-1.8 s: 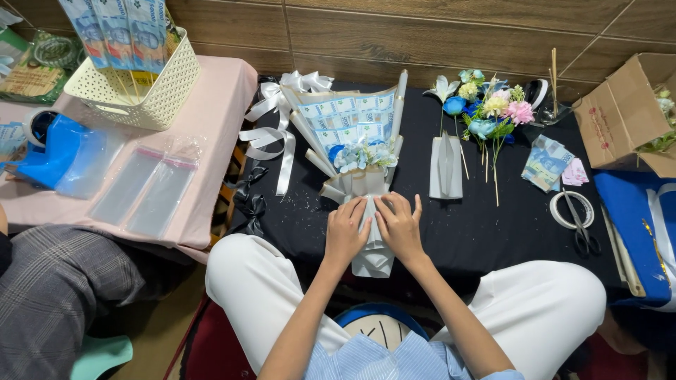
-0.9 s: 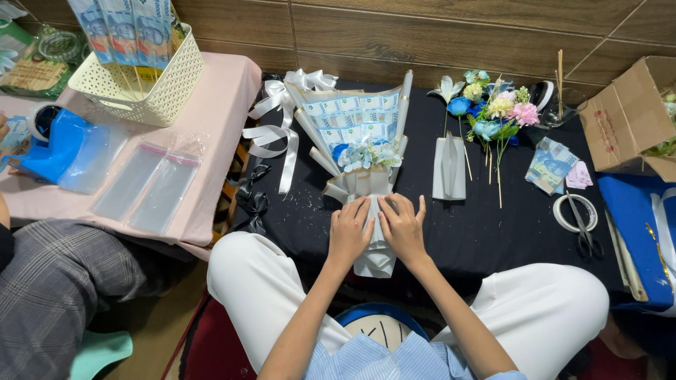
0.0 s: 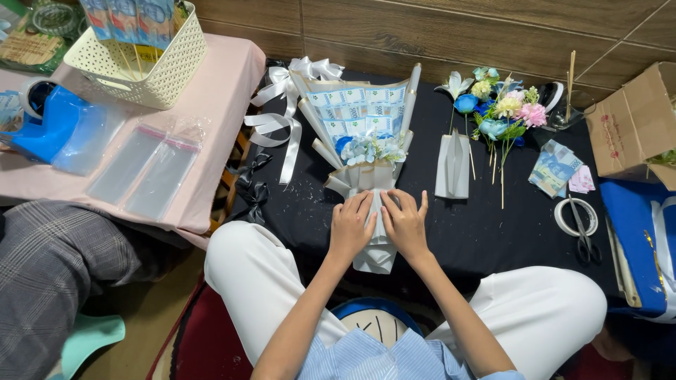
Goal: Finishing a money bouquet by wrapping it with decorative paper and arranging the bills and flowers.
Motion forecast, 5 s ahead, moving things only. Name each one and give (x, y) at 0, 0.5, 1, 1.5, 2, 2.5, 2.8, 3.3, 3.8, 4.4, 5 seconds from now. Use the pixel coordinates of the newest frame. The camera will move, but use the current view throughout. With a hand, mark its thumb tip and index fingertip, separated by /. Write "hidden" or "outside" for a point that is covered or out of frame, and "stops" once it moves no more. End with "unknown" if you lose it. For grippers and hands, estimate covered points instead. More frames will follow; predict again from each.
right hand: (382, 208)/(381, 194) (382, 208)/(381, 193) (383, 207)/(383, 194) (386, 209)/(382, 198) (388, 212)/(385, 200) (392, 208)/(386, 196) (392, 209)/(387, 196) (413, 200)/(401, 190) (457, 197)/(445, 189) (400, 196)/(393, 186) (406, 197)/(393, 186)

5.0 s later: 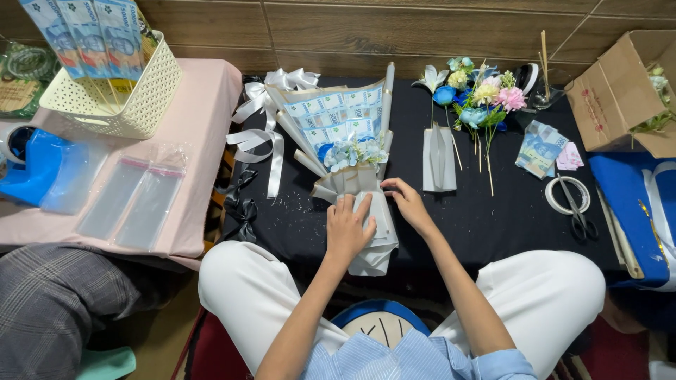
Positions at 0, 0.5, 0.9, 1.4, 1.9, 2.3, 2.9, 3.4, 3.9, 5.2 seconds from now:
right hand: (394, 194)/(379, 184) (477, 162)/(469, 149) (536, 135)/(533, 128) (535, 102)/(528, 106) (534, 106)/(532, 111) (530, 115)/(529, 118) (530, 116)/(527, 124) (529, 122)/(529, 129) (516, 144)/(517, 146) (386, 191)/(383, 182)

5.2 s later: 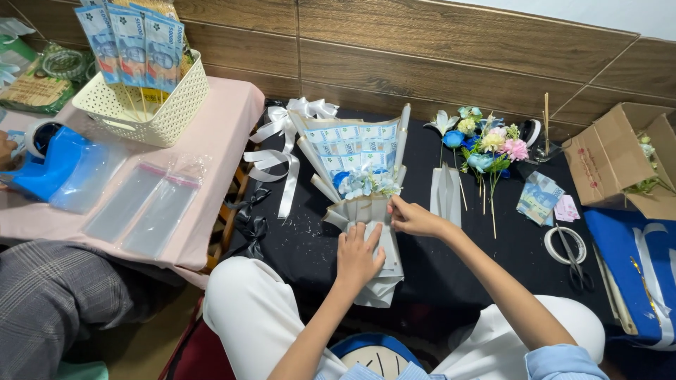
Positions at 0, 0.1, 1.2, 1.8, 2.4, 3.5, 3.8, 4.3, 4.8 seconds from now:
left hand: (382, 249)/(379, 228) (382, 249)/(379, 228) (382, 251)/(382, 226) (383, 251)/(382, 231) (382, 251)/(381, 232) (380, 245)/(372, 232) (374, 247)/(368, 232) stops
right hand: (394, 224)/(392, 215) (395, 224)/(393, 215) (388, 227)/(395, 218) (391, 230)/(403, 226) (403, 238)/(391, 226) (527, 213)/(522, 199) (567, 190)/(565, 179) (543, 161)/(537, 161) (542, 162)/(539, 165)

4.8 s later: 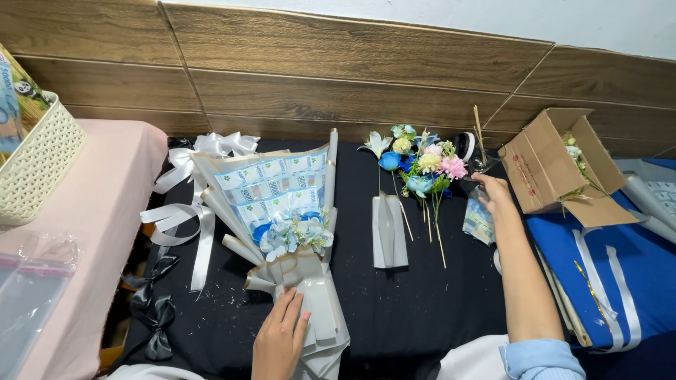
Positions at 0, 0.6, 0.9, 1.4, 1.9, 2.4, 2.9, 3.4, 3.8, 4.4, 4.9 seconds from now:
right hand: (476, 174)/(474, 177) (470, 183)/(466, 189) (470, 186)/(468, 187) (472, 193)/(473, 195) (472, 213)/(472, 210) (343, 276)/(332, 271) (287, 282)/(264, 263) (286, 276)/(270, 260) (282, 273)/(271, 261) (287, 270)/(270, 257) (287, 260)/(272, 251)

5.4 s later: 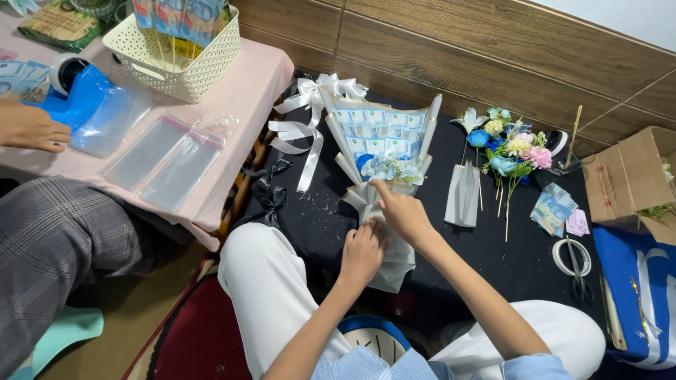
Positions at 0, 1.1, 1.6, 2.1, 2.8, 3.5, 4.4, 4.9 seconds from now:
money bouquet with blue flowers and grey wrapping: (384, 174) (384, 174) (384, 174) (384, 174) (390, 181) (409, 181) (403, 185) (405, 186)
left hand: (391, 237)/(382, 224) (383, 230)/(386, 209) (382, 233)/(384, 212) (373, 226)/(370, 207) (387, 217)/(367, 217) (395, 235)/(379, 214) (385, 233)/(372, 221) (391, 233)/(376, 220)
right hand: (382, 204)/(374, 182) (396, 222)/(383, 216) (397, 222)/(383, 217) (400, 226)/(385, 213) (411, 219)/(409, 222) (422, 229)/(423, 220) (421, 235)/(421, 223) (420, 234)/(416, 224)

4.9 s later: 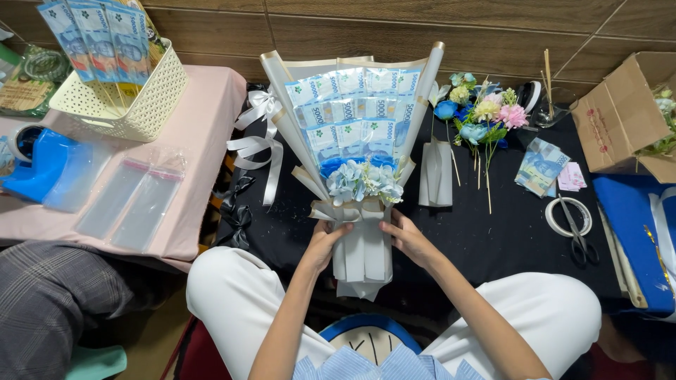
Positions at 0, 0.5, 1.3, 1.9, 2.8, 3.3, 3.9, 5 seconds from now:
money bouquet with blue flowers and grey wrapping: (359, 174) (360, 174) (345, 177) (345, 178) stops
folded grey wrapping paper with gold edge: (436, 174) (436, 174) (436, 174) (433, 173) (374, 196) (373, 223) (373, 238) (368, 231)
left hand: (354, 226)/(342, 214) (356, 224)/(343, 215) (346, 217)/(329, 213) (337, 208)/(298, 204) (381, 218)/(349, 176) (366, 213)/(363, 205) (366, 228)/(364, 222) (360, 220)/(354, 198)
right hand: (378, 222)/(382, 210) (374, 222)/(378, 211) (446, 190)/(444, 187) (443, 189)/(453, 176) (384, 221)/(384, 213) (384, 218)/(383, 222) (382, 233)/(381, 231) (376, 225)/(377, 221)

